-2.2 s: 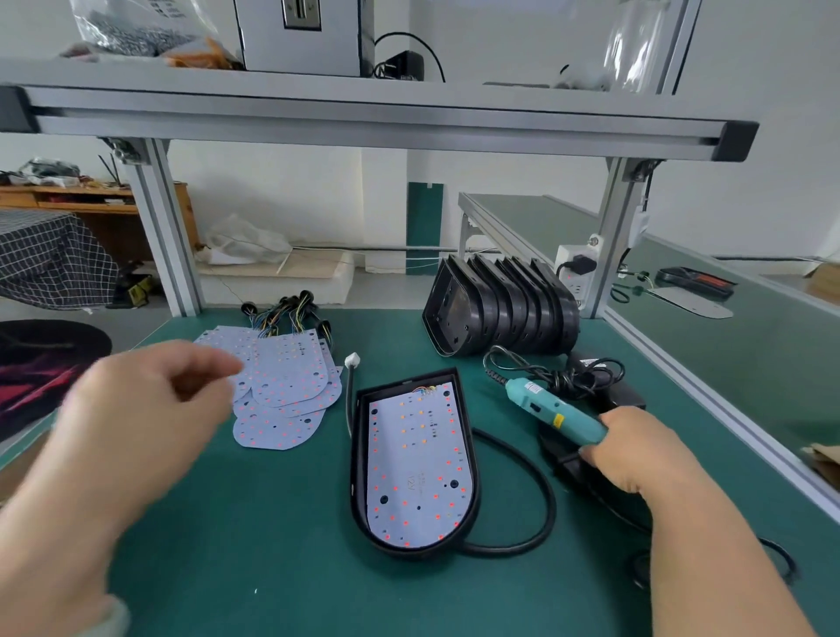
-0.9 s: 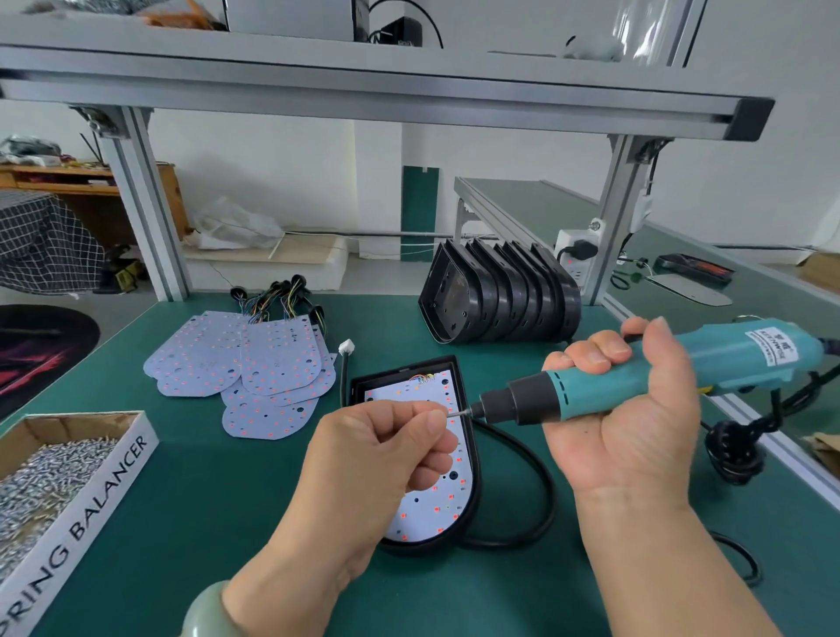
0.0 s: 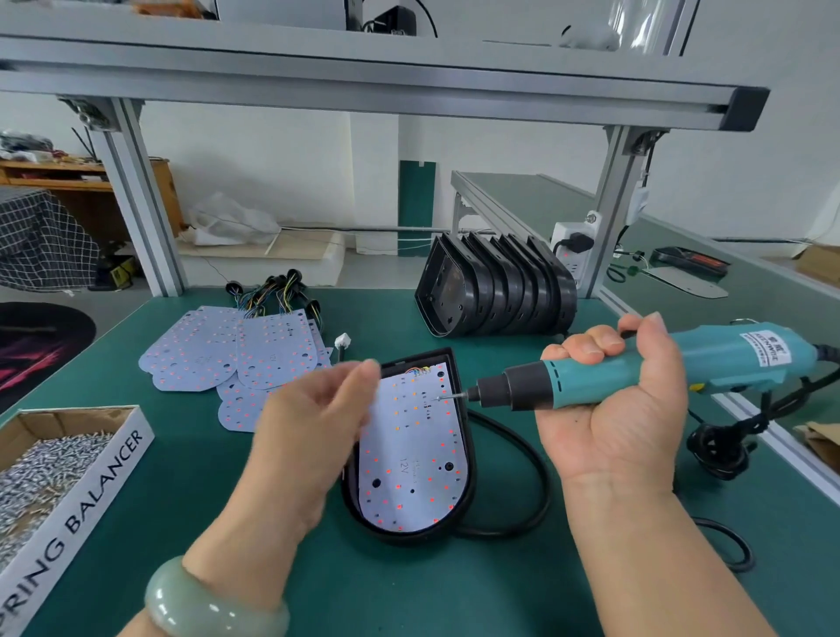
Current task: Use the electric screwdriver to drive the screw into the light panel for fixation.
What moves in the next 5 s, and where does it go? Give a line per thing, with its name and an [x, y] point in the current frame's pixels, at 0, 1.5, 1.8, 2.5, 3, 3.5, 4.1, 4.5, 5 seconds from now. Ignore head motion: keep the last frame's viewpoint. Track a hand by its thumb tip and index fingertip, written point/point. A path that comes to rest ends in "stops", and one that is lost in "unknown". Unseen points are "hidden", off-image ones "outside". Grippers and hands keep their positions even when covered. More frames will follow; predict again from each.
teal electric screwdriver: [627, 372] [553, 276] [530, 276] [651, 341] [661, 357] [670, 361] [652, 365] [642, 366] [639, 365]
black housing with fitted light panel: [409, 447] [438, 452] [438, 449] [432, 462] stops
small silver screw: [444, 397] [462, 406] [464, 405] hidden hidden hidden hidden hidden hidden
left hand: [383, 358]/[377, 372] [424, 415]/[386, 417] [423, 414]/[386, 412] [357, 381]/[336, 410] unknown
right hand: [638, 310]/[631, 328] [496, 286]/[510, 289] [476, 290]/[491, 295] [603, 291]/[609, 307] [622, 303]/[623, 323] [640, 305]/[631, 326] [657, 307]/[630, 320] [639, 306]/[613, 323] [635, 305]/[616, 325]

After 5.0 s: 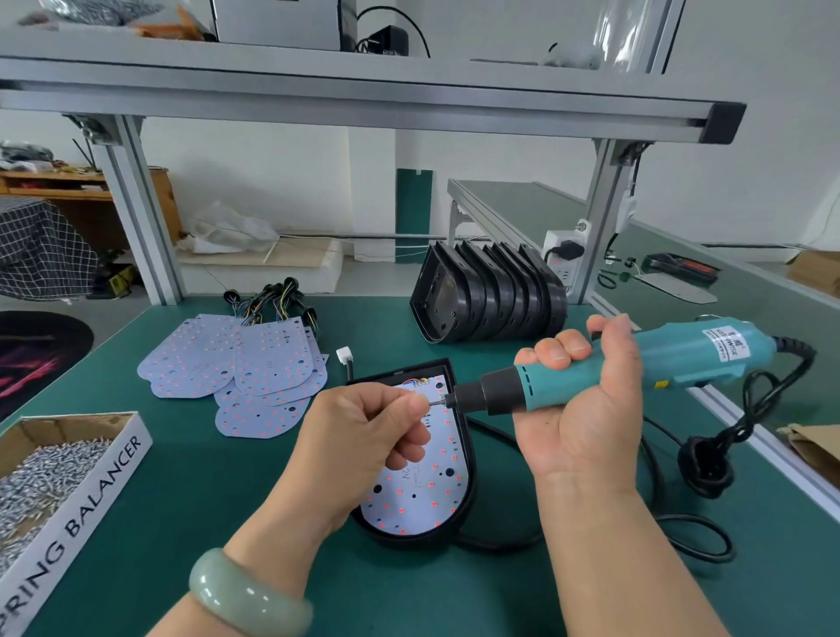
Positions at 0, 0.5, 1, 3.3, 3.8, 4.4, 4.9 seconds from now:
teal electric screwdriver: [617, 369] [617, 373] [620, 373] [651, 363] [646, 365] [645, 370] [623, 374]
black housing with fitted light panel: [427, 465] [427, 465] [407, 453] stops
left hand: [419, 395]/[428, 425] [429, 390]/[435, 414] [396, 440]/[338, 427] [172, 394]/[149, 436] unknown
right hand: [613, 312]/[596, 330] [616, 314]/[597, 330] [605, 316]/[601, 342] [611, 314]/[614, 335] [601, 317]/[604, 337] stops

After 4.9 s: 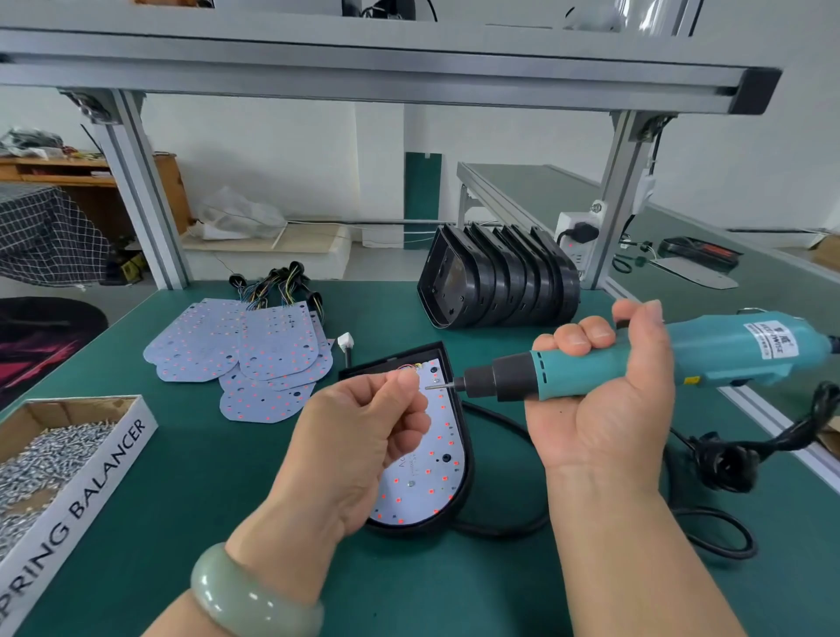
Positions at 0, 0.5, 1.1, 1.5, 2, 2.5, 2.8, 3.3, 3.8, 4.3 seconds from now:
teal electric screwdriver: [643, 360] [642, 360] [639, 362] [645, 362] [596, 312] [519, 298] [472, 259] [474, 265] [562, 294] [571, 389]
black housing with fitted light panel: [423, 453] [423, 453] [423, 453] [403, 440] [437, 447] [437, 448] [437, 447] [437, 448] [429, 455] [416, 458]
small silver screw: [428, 387] [433, 389] [432, 390] [431, 387] [414, 382] [391, 395] [387, 394] [384, 398] hidden hidden
left hand: [412, 368]/[426, 391] [428, 377]/[439, 404] [429, 375]/[440, 400] [390, 427]/[332, 442] [423, 446]/[412, 445] [421, 444]/[403, 437] [416, 438]/[409, 431] [421, 436]/[410, 434] [412, 443]/[399, 443] [399, 452]/[377, 443]
right hand: [640, 299]/[624, 323] [640, 296]/[623, 321] [628, 300]/[613, 321] [632, 302]/[620, 323] [547, 266]/[556, 285] [467, 270]/[478, 284] [412, 259]/[428, 267] [410, 267]/[427, 275] [523, 271]/[530, 276] [529, 369]/[553, 347]

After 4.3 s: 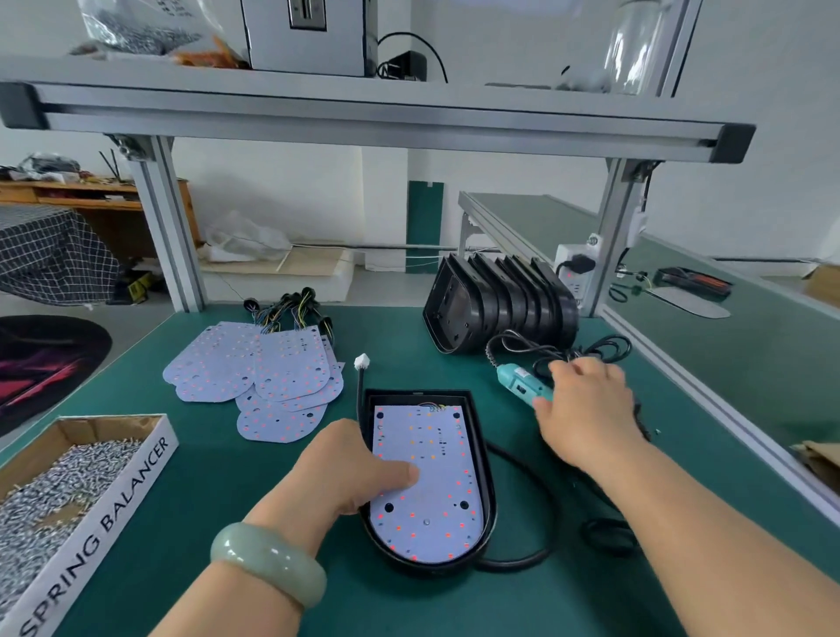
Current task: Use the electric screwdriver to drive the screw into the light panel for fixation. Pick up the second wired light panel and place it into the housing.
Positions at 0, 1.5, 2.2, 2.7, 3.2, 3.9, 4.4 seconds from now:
black plastic housing: [451, 305] [451, 305] [451, 305] [451, 305] [440, 302] [423, 386] [401, 389]
white LED light panel with black cable: [290, 364] [290, 364] [290, 364] [290, 364] [290, 364] [294, 355] [304, 322]

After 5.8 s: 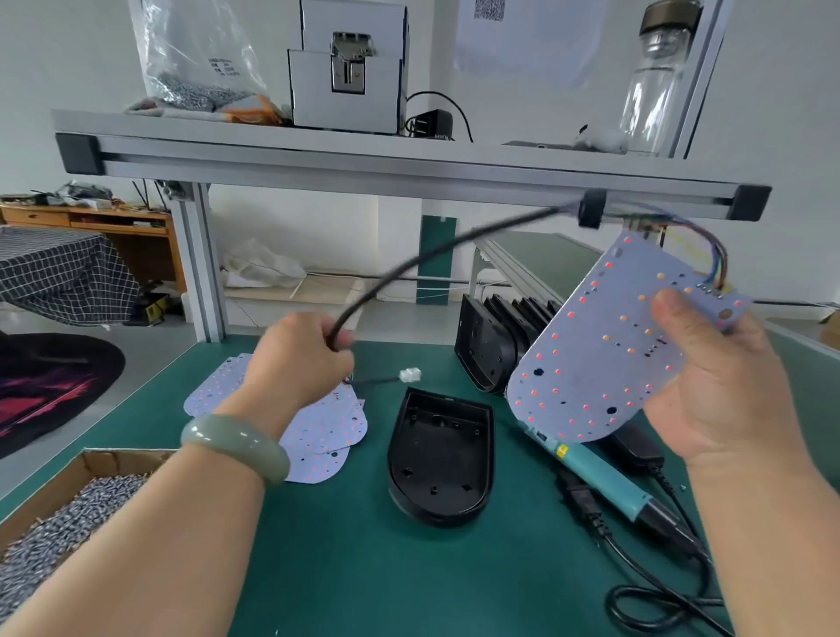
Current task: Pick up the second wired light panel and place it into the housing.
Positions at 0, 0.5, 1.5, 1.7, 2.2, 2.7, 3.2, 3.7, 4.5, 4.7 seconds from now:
black plastic housing: [441, 454] [441, 454] [441, 454] [452, 454] [490, 436] [515, 415] [515, 494] [543, 425] [415, 424] [451, 456]
white LED light panel with black cable: [614, 341] [515, 415] [401, 454] [350, 394] [399, 419] [386, 384] [445, 383] [433, 407] [355, 401] [380, 426]
left hand: [343, 339]/[341, 343] [295, 387]/[303, 381] [372, 416]/[393, 420] [317, 380]/[331, 386] [369, 391]/[388, 400] [365, 362]/[387, 366] [415, 358]/[436, 359] [416, 385]/[432, 403] [347, 391]/[376, 402] [369, 404]/[399, 428]
right hand: [659, 294]/[657, 267] [544, 367]/[539, 356] [479, 398]/[469, 405] [476, 462]/[488, 454] [492, 448]/[497, 400] [493, 443]/[496, 378] [486, 442]/[484, 387] [485, 413]/[484, 389] [701, 423]/[705, 422] [619, 389]/[642, 374]

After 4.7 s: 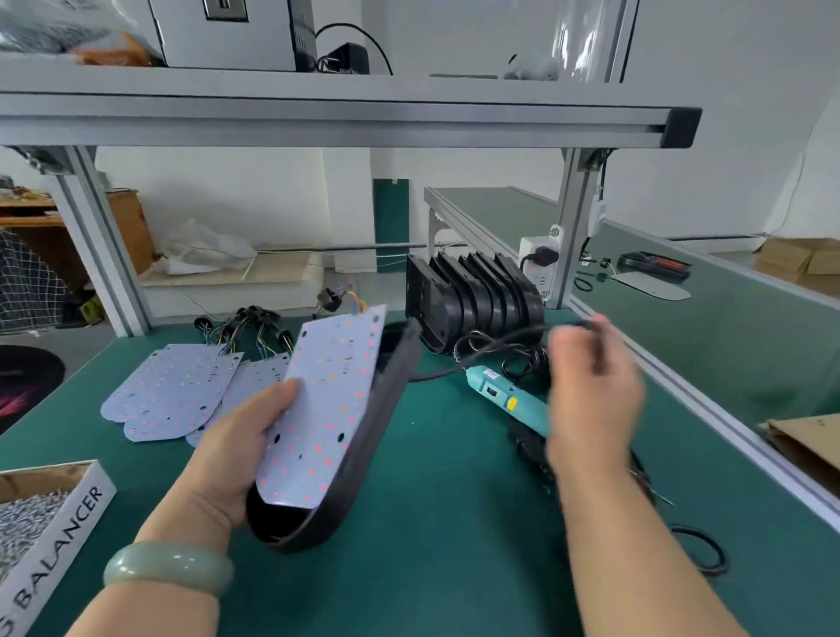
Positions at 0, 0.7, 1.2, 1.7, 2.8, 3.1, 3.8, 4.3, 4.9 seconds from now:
black plastic housing: [365, 433] [368, 442] [365, 426] [416, 425] [342, 470] [344, 494] [343, 444] [299, 407] [271, 411]
white LED light panel with black cable: [323, 405] [306, 401] [302, 392] [349, 414] [275, 440] [285, 453] [284, 414] [242, 384] [211, 391]
left hand: [300, 384]/[334, 405] [293, 358]/[311, 418] [282, 354]/[324, 386] [309, 367]/[356, 388] [240, 382]/[284, 403] [265, 390]/[291, 424] [253, 370]/[303, 391] [206, 346]/[254, 385] [196, 347]/[226, 406]
right hand: [559, 336]/[581, 318] [475, 373]/[487, 386] [448, 395]/[461, 344] [495, 322]/[493, 292] [348, 377]/[343, 367] [350, 391]/[357, 410] [360, 403]/[332, 400] [315, 396]/[315, 361] [564, 397]/[606, 419]

